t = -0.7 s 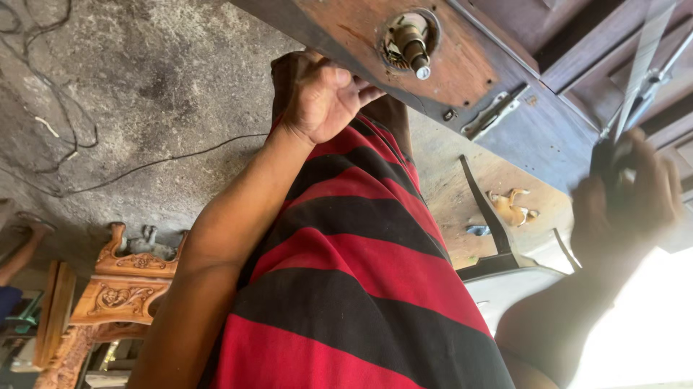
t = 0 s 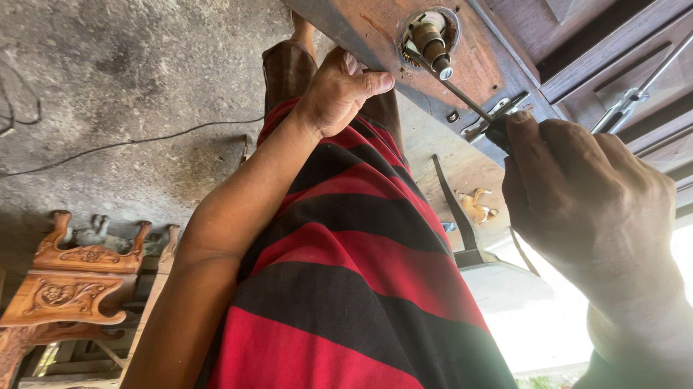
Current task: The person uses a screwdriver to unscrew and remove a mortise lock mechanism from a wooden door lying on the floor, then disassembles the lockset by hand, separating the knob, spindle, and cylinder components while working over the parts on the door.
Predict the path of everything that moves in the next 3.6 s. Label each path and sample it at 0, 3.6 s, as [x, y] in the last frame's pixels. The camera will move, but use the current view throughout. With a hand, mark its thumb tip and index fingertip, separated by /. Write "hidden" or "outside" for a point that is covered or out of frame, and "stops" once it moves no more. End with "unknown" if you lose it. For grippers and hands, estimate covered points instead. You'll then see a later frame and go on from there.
left hand: [386, 81]/[392, 42] [374, 45]/[360, 71]
right hand: [523, 143]/[518, 117] [490, 105]/[481, 97]

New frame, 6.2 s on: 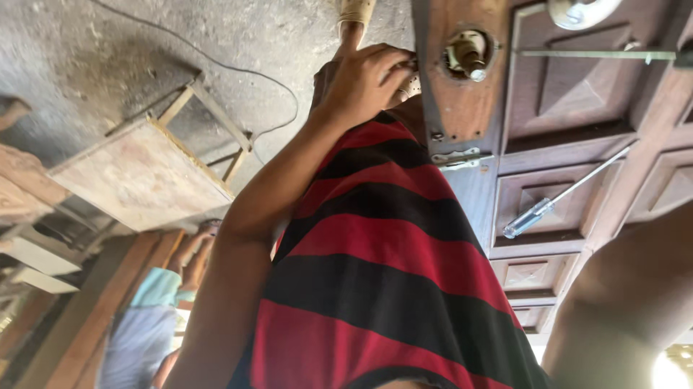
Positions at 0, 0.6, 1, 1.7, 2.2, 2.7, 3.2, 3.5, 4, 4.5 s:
black and orange handled screwdriver: [660, 56] [650, 75] [645, 84] [605, 138] [495, 151] [478, 132] [507, 132] [515, 129] [514, 129] [527, 128]
left hand: [402, 69]/[403, 59] [421, 59]/[421, 65] [418, 70]/[421, 75] [406, 71]/[404, 74] [409, 72]/[403, 74] [405, 77]/[403, 76] [406, 74]/[406, 72] [428, 75]/[418, 72] [425, 81]/[425, 65] [421, 85]/[428, 53]

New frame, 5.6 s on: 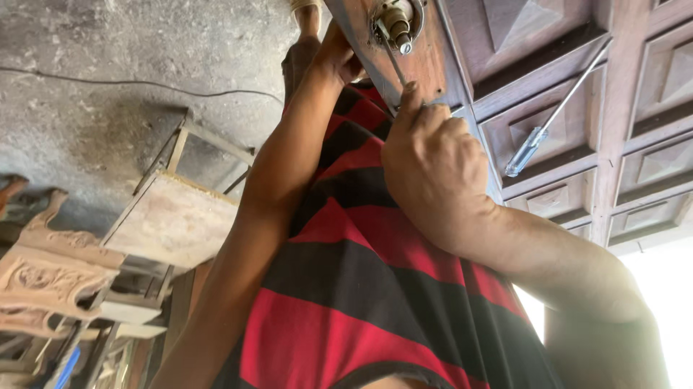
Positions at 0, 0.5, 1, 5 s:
left hand: outside outside outside [333, 15]/outside
right hand: [421, 131]/[426, 87] [416, 116]/[422, 69] [404, 136]/[412, 122] unknown

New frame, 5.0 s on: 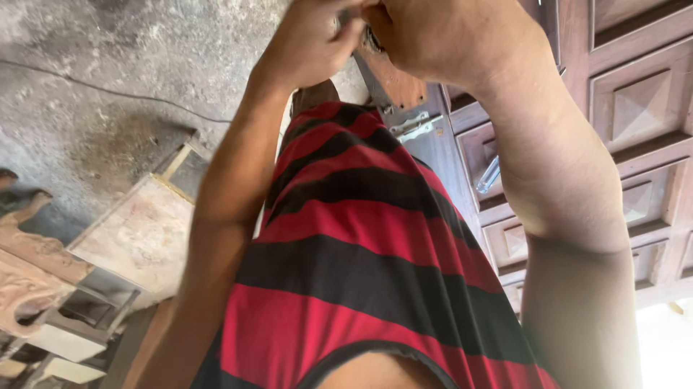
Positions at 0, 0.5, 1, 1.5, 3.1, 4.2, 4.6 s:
black and orange handled screwdriver: hidden outside [406, 41] [415, 38] [481, 141] [520, 94] [520, 94]
brass lock cylinder with spindle and silver knob: hidden [399, 41] [406, 50] [414, 49] hidden hidden hidden
small metal door latch: hidden hidden hidden hidden hidden [358, 57] [326, 47]
left hand: [341, 16]/outside outside/[407, 10] [388, 18]/[410, 23] [383, 17]/[400, 17] unknown

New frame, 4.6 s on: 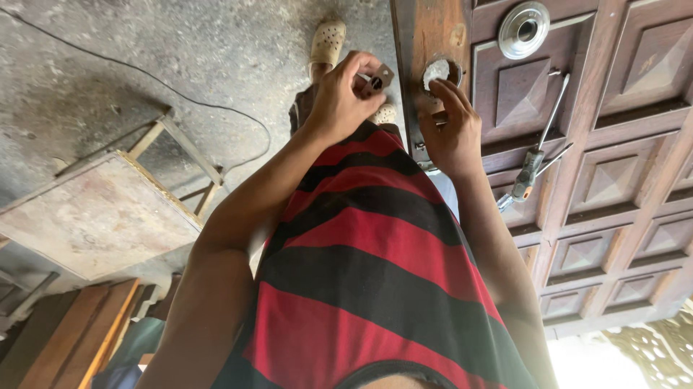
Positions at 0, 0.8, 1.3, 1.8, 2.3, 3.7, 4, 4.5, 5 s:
brass lock cylinder with spindle and silver knob: hidden hidden hidden hidden [478, 59] [496, 132] [505, 140] [502, 144] [490, 142]
small metal door latch: [378, 81] [465, 104] [482, 185] [473, 178] [495, 135] stops
left hand: [386, 96]/[382, 69] [436, 137]/[448, 131] [572, 240]/[615, 243] unknown
right hand: [424, 111]/[432, 82] [476, 113]/[476, 99] [482, 194]/[488, 189] [475, 186]/[478, 179] [480, 163]/[518, 150] [479, 200]/[459, 155] [476, 192]/[484, 162] [457, 184]/[495, 177] [471, 204]/[457, 160]

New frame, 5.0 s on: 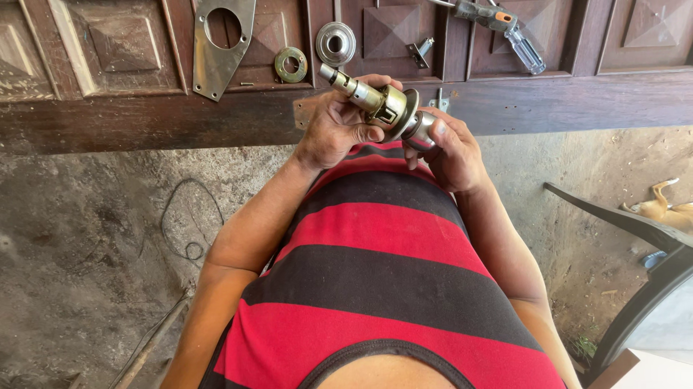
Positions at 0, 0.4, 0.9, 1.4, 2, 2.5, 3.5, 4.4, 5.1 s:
brass lock cylinder with spindle and silver knob: [388, 107] [390, 114] [405, 117] [407, 117] [410, 120] [417, 117] [425, 114] [393, 124] [410, 118]
round silver knob cover plate: [336, 44] [336, 44] [336, 44] [336, 44] [336, 44] [336, 44] [325, 50] [345, 96] hidden
left hand: [383, 138]/[390, 84] [386, 142]/[391, 88] [369, 114]/[373, 88] [361, 101]/[363, 84] [370, 115]/[376, 90] [375, 122]/[381, 86] [329, 70]/[327, 22] [330, 110]/[340, 65] [297, 74]/[279, 45]
right hand: [442, 127]/[411, 120] [401, 150]/[423, 102] [420, 147]/[431, 111] [422, 148]/[431, 111] [458, 133]/[430, 121] [462, 122]/[417, 115] [457, 139]/[446, 128] [424, 143]/[417, 125] [440, 135]/[434, 123]

